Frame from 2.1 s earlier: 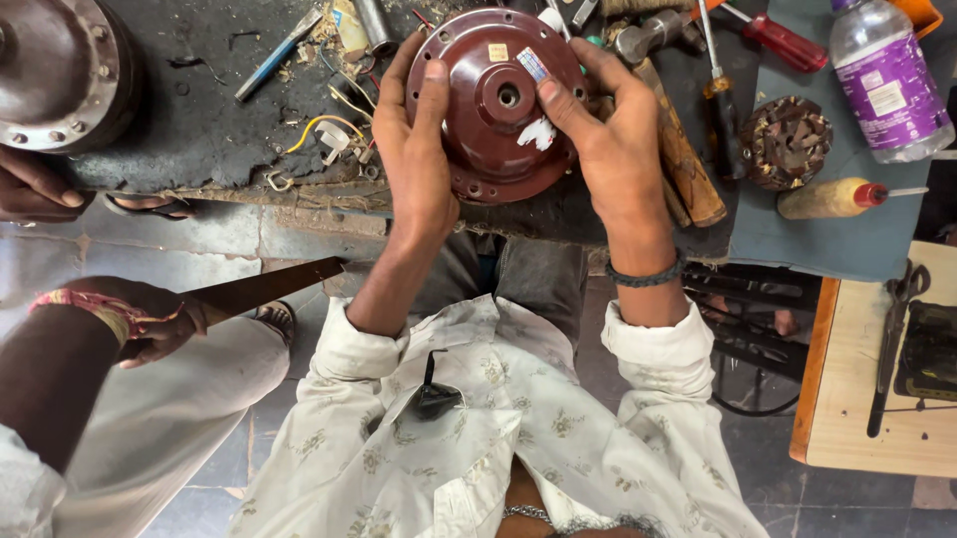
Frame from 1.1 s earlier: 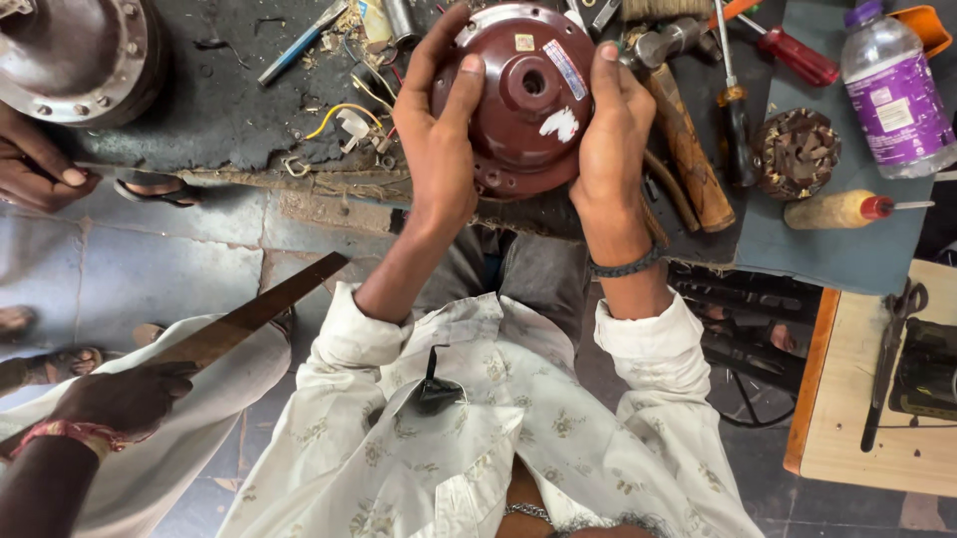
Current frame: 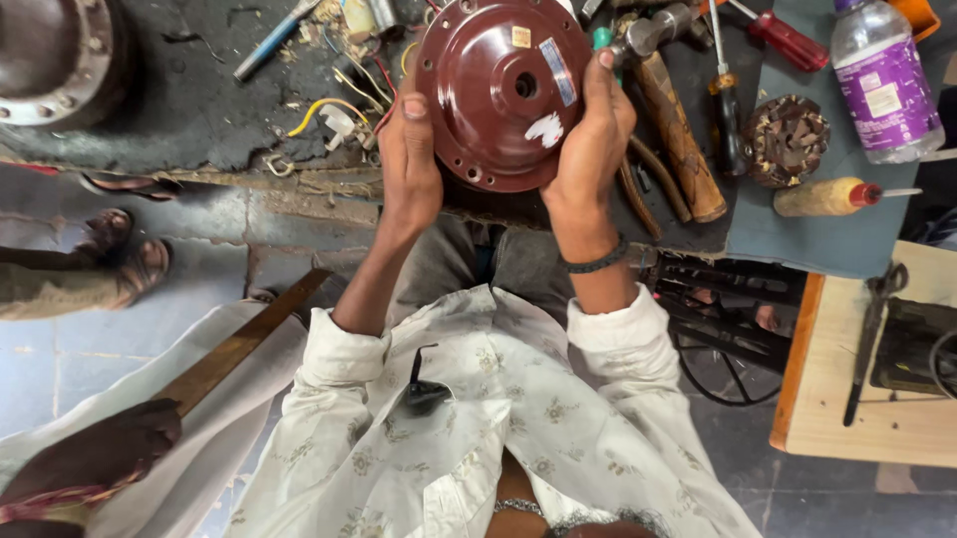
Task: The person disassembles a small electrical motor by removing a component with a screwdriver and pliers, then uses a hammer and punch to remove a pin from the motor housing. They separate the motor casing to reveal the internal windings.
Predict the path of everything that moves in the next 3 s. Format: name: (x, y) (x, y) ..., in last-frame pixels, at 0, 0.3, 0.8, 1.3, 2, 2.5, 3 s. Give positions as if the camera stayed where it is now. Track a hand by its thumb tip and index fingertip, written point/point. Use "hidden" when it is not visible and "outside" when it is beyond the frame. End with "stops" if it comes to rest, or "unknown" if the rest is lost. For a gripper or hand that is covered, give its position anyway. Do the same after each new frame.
maroon motor cover: (505, 93) (507, 100) (523, 42) (391, 5) outside stops
left hand: (411, 102)/(419, 42) (436, 91)/(453, 60) outside/(455, 12) outside (437, 121)/outside (487, 114)/(509, 79) (501, 162)/(500, 34)
right hand: (613, 58)/(567, 43) (614, 75)/(571, 61) (674, 29)/outside (625, 136)/(631, 113) (595, 144)/(604, 129) (596, 146)/(602, 134) (588, 150)/(597, 140)

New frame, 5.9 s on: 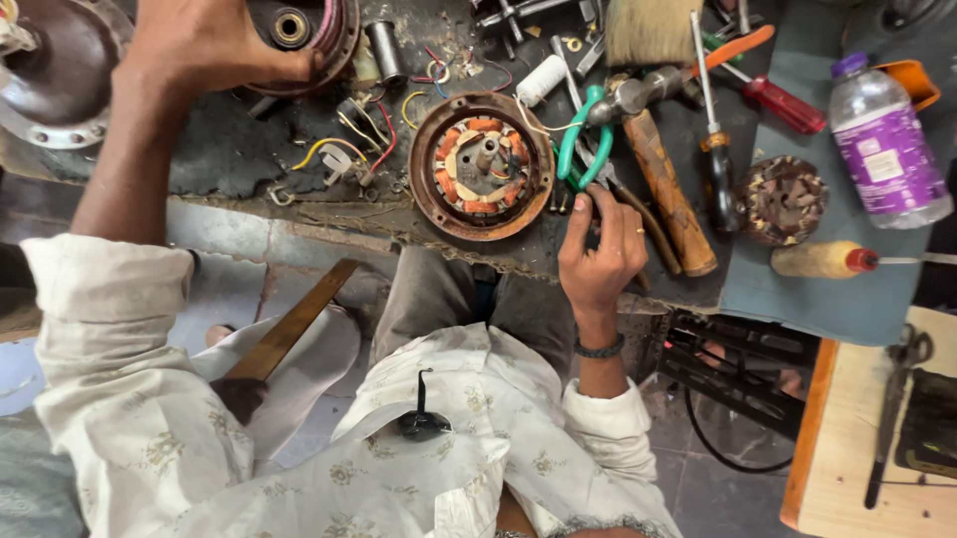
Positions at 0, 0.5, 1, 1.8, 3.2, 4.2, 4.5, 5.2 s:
motor housing with copper stator and shaft: (481, 166) (481, 166) (481, 166) (479, 160) (473, 174) (474, 178) (485, 130) (485, 78)
white capacitor with wires: (541, 79) (541, 79) (541, 79) (541, 79) (583, 34) (570, 53) stops
wooden-handled ball-peen hammer: (659, 173) (659, 173) (659, 173) (659, 173) (659, 173) (641, 161) (719, 160) (600, 198)
right hand: (583, 194)/(591, 186) (584, 193)/(594, 183) (583, 193)/(592, 184) (580, 195)/(590, 186) outside (624, 173)/(657, 139) (685, 161)/(691, 153) (577, 195)/(608, 200)

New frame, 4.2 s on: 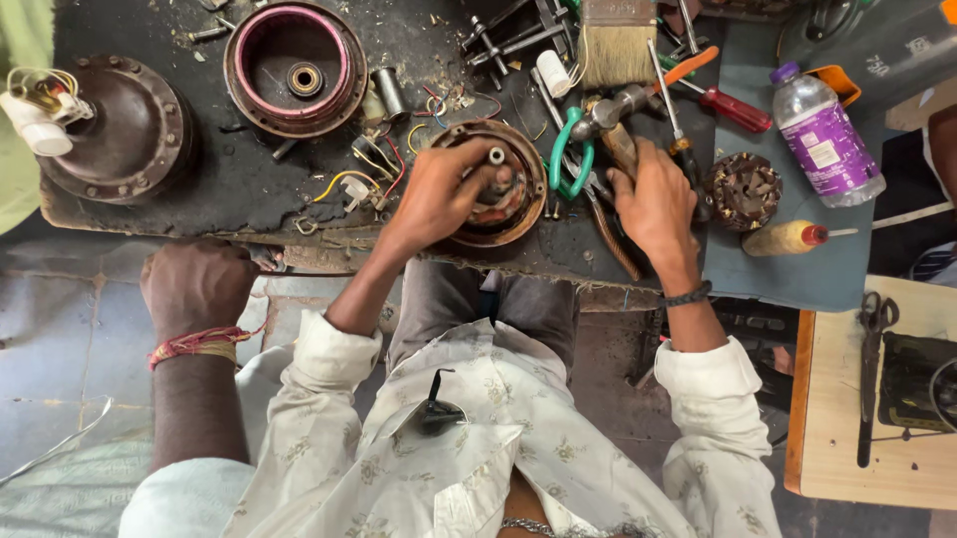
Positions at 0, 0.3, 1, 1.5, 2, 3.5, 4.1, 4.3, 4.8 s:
motor housing with copper stator and shaft: (484, 182) (494, 138) (489, 94) (477, 82) (487, 81) (489, 98) (495, 111) (501, 118) (506, 110)
wooden-handled ball-peen hammer: (627, 158) (695, 149) (597, 189) (581, 192) (606, 181) (646, 162) (611, 217) (706, 177) (676, 171)
left hand: (499, 171)/(508, 152) (504, 100)/(509, 78) (508, 59)/(517, 45) (505, 47)/(509, 36) (501, 41)/(504, 28) (500, 68)/(507, 44) (510, 73)/(521, 49) (512, 79)/(519, 54) (517, 80)/(520, 52)
right hand: (613, 171)/(638, 139) (666, 154)/(671, 147) (576, 190)/(603, 193) (562, 193)/(588, 194) (582, 189)/(602, 187) (602, 180)/(621, 172) (590, 212)/(611, 204) (635, 195)/(651, 186) (621, 188)/(640, 179)

